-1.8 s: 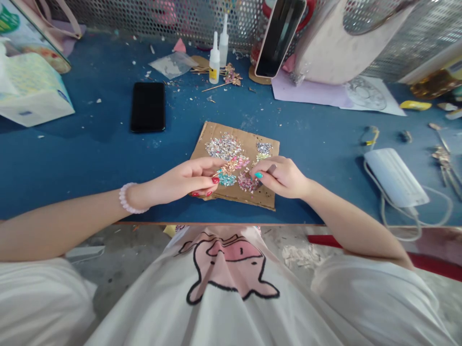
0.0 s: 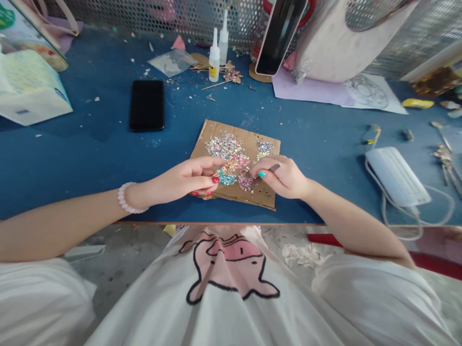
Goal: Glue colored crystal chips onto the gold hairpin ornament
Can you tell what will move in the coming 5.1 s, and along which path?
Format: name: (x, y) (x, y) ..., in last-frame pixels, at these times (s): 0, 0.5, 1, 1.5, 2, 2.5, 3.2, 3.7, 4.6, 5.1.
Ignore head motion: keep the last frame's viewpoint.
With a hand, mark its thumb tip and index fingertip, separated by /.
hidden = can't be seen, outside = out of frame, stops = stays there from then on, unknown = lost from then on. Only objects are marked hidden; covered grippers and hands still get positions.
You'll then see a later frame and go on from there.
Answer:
metal tweezers: (266, 174) (265, 175) (264, 178) (264, 176) (266, 174) (264, 177) (262, 177) (262, 178) (265, 182) (261, 188)
right hand: (261, 172)/(251, 177) (260, 174)/(252, 178) (258, 177)/(250, 181) (257, 174)/(251, 178) (258, 172)/(253, 177) (257, 175)/(251, 178) (254, 176)/(249, 179) (254, 177)/(248, 179) (257, 183)/(249, 185) (253, 189)/(247, 190)

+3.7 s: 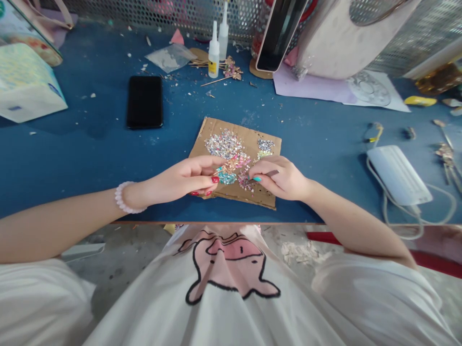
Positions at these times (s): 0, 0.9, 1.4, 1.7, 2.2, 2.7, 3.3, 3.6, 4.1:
gold hairpin with pink flower ornament: (225, 167) (226, 167) (225, 167) (225, 166) (221, 159) (218, 153) (216, 159) (216, 160) (221, 165)
metal tweezers: (263, 177) (266, 181) (261, 187) (260, 189) (261, 189) (262, 180) stops
left hand: (217, 182)/(233, 166) (216, 182)/(233, 166) (215, 182)/(233, 167) (216, 181)/(232, 166) (215, 169)/(232, 159) (212, 165)/(228, 148) (220, 167)/(226, 157) (219, 167)/(228, 158) (217, 177)/(222, 167)
right hand: (254, 176)/(248, 178) (257, 182)/(249, 184) (253, 188)/(247, 189) (253, 192)/(246, 193) (243, 195)/(246, 193) (248, 188)/(249, 186) (249, 190)/(248, 189) stops

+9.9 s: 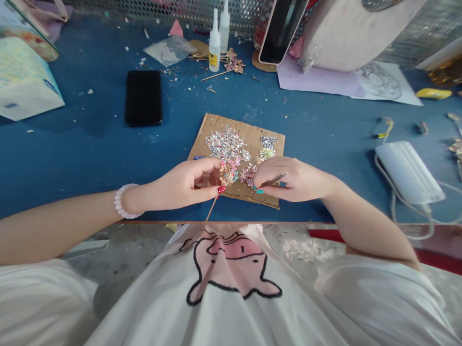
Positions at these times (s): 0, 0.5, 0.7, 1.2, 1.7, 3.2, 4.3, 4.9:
metal tweezers: (269, 182) (268, 176) (265, 175) (264, 174) (261, 173) (262, 172) (262, 171) (266, 172)
right hand: (257, 186)/(255, 190) (255, 181)/(251, 183) (254, 180)/(250, 183) (253, 176)/(249, 180) (253, 174)/(248, 178) (253, 173)/(249, 178) (253, 173)/(249, 178) (254, 176)/(249, 180)

